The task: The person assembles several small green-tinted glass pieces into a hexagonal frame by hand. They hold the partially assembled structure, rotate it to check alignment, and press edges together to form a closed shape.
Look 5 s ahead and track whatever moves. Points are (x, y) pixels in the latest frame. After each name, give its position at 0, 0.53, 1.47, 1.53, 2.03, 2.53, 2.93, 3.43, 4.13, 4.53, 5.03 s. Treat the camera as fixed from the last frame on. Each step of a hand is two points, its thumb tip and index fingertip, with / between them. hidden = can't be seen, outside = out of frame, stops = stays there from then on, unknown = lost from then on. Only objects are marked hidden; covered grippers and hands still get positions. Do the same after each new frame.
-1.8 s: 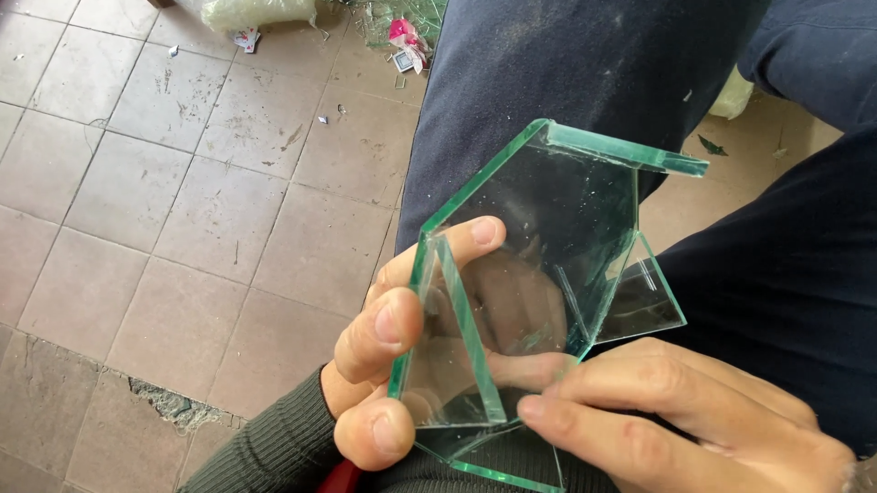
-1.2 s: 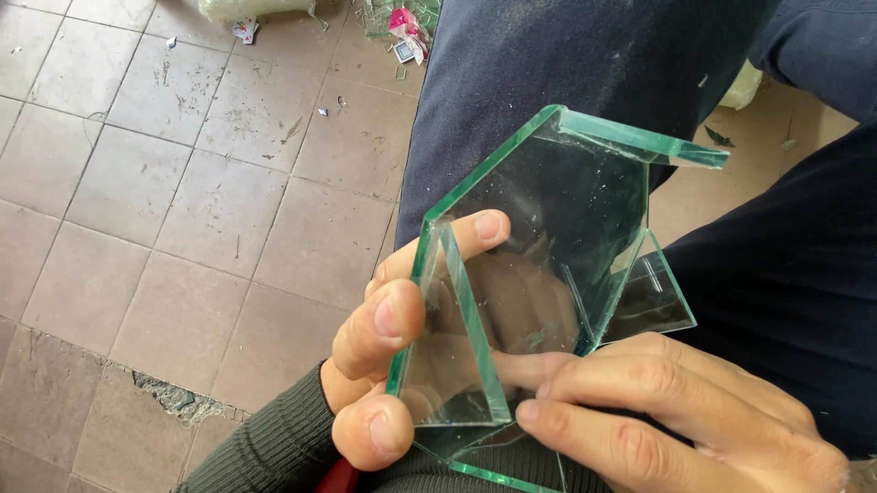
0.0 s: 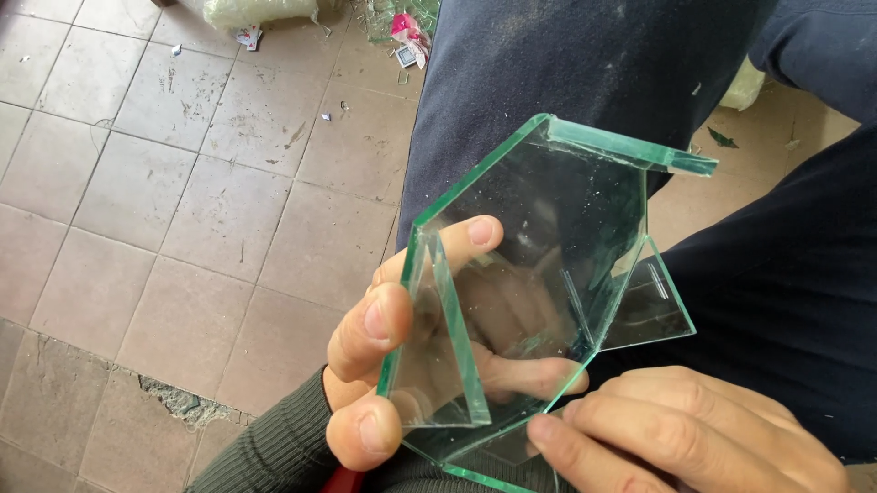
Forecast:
green-tinted polygonal glass plate with triangular feet: (518, 299) (518, 310) (543, 317) (543, 315) (543, 317) (542, 311) (546, 309) (548, 312) (558, 301) (558, 296) (559, 294)
left hand: (548, 375)/(385, 436) (620, 370)/(505, 428) (688, 434)/outside (660, 451)/outside (670, 374)/(582, 445) (684, 347)/(600, 411) (668, 380)/(582, 468) (648, 368)/(554, 452) (650, 348)/(558, 428) (695, 336)/(616, 428) (668, 310)/(586, 380)

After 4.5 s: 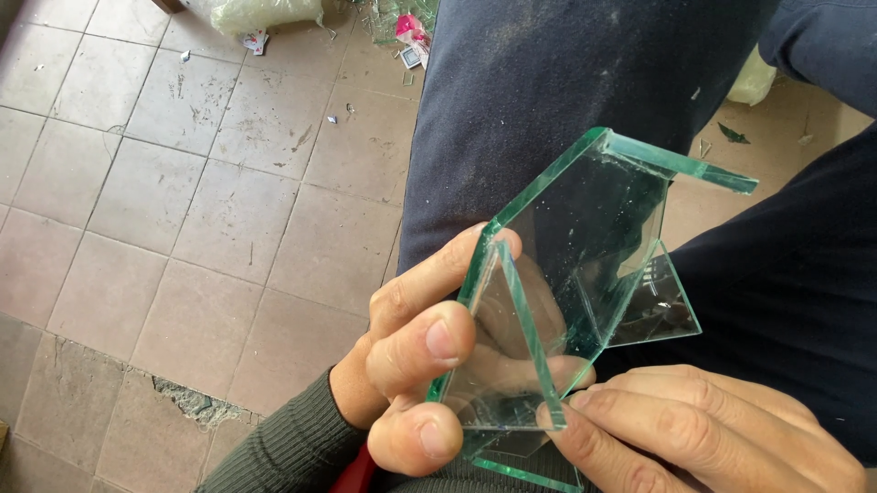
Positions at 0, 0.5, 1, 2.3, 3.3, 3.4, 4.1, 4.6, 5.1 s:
green-tinted polygonal glass plate with triangular feet: (556, 299) (557, 297) (561, 295) (560, 291) (555, 283) (553, 283) (555, 281) (569, 282) (565, 278)
left hand: (697, 339)/(611, 434) (669, 312)/(582, 384) (660, 326)/(566, 413) (711, 299)/(641, 384) (537, 305)/(428, 364) (538, 304)/(427, 363) (574, 317)/(432, 367) (720, 301)/(577, 354) (766, 281)/(639, 328)

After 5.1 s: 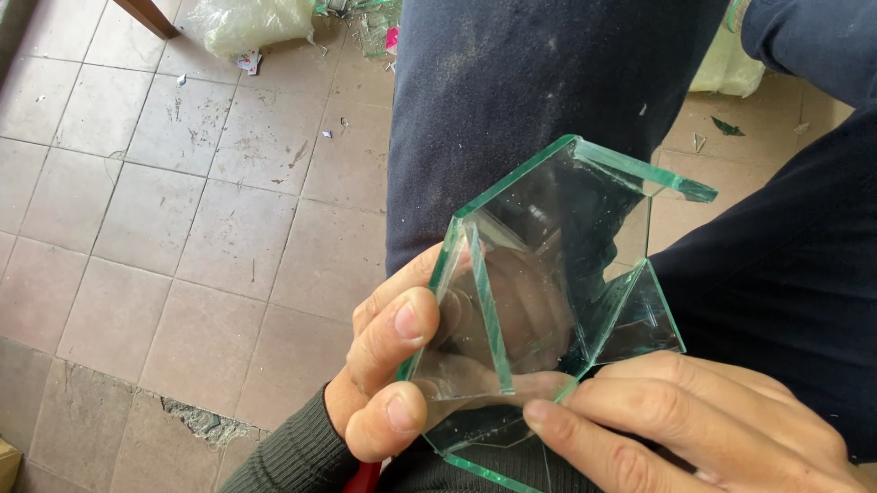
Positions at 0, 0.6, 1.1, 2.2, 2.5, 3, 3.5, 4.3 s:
green-tinted polygonal glass plate with triangular feet: (526, 297) (532, 299) (533, 297) (524, 294) (515, 289) (524, 285) (530, 285) (536, 282)
thin gray metal scraper blade: (510, 431) (511, 447) (526, 449) (520, 437) (525, 428) (513, 426) (540, 403) (537, 419)
left hand: (726, 290)/(584, 350) (716, 338)/(591, 414) (805, 338)/(718, 417) (558, 381)/(405, 404) (568, 380)/(386, 383) (580, 367)/(396, 373) (577, 347)/(408, 383) (590, 354)/(406, 371)
right hand: (565, 447)/(553, 422) (559, 449)/(565, 427) (530, 447)/(544, 430) (553, 436)/(548, 414) (557, 426)/(557, 408) (569, 417)/(565, 401) (593, 418)/(568, 375) (600, 445)/(567, 401)

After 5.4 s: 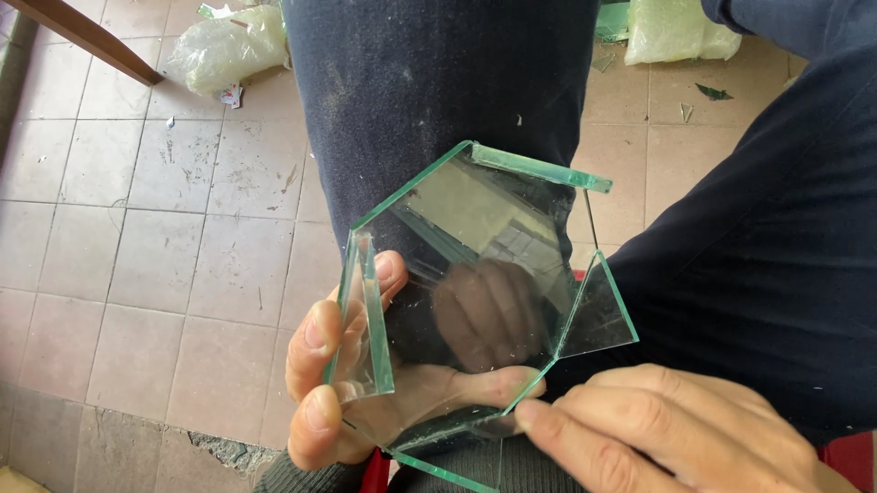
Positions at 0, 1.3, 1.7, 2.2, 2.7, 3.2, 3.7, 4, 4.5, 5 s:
thin gray metal scraper blade: (497, 426) (489, 427) (469, 433) (533, 404) hidden hidden hidden hidden hidden hidden
left hand: (527, 366)/(321, 401) (522, 361)/(311, 392) (523, 365)/(314, 390) (518, 329)/(325, 377) (552, 245)/(387, 288) (528, 295)/(429, 322) (529, 306)/(431, 329) (595, 322)/(460, 345) (641, 304)/(458, 319) (550, 348)/(364, 366)
right hand: (562, 448)/(523, 409) (522, 408)/(511, 407) (513, 419)/(495, 413) (546, 374)/(531, 389) (486, 400)/(457, 411) (502, 375)/(464, 367) (515, 402)/(472, 382) (521, 414)/(477, 393) (513, 415)/(474, 393) (509, 448)/(474, 417)

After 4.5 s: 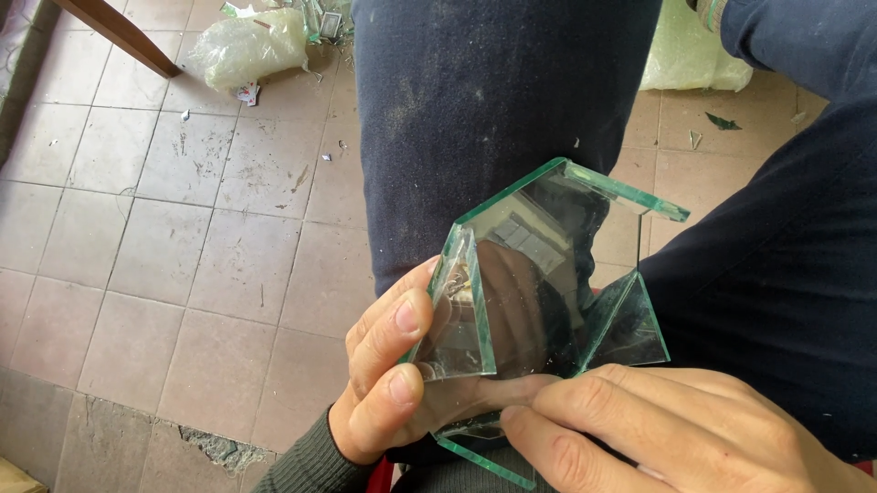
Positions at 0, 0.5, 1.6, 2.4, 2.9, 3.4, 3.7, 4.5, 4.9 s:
green-tinted polygonal glass plate with triangular feet: (529, 304) (526, 301) (528, 297) (528, 297) (528, 299) (528, 295) (526, 299) (510, 325) (509, 316)
left hand: (694, 317)/(535, 320) (594, 356)/(424, 362) (590, 335)/(428, 352) (538, 352)/(412, 360) (493, 344)/(398, 372) (543, 354)/(399, 379) (548, 363)/(397, 390) (550, 389)/(375, 421) (544, 384)/(374, 413)
right hand: (553, 420)/(510, 397) (547, 451)/(509, 421) (555, 415)/(526, 399) unknown

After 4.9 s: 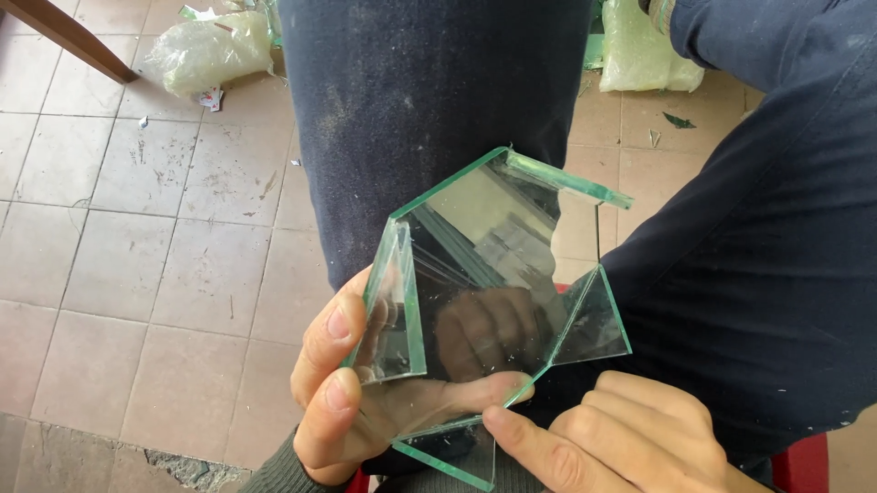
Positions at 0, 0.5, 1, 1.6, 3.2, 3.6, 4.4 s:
green-tinted polygonal glass plate with triangular feet: (480, 297) (480, 299) (570, 337) (574, 328) hidden hidden hidden
thin gray metal scraper blade: hidden hidden (726, 318) (835, 280) hidden hidden hidden
left hand: (517, 363)/(345, 400) (517, 382)/(327, 398) (498, 419)/(318, 386) (520, 471)/(534, 431) unknown
right hand: (529, 466)/(490, 403) (646, 444)/(655, 463) (744, 292)/(720, 312) (692, 317)/(772, 320) unknown

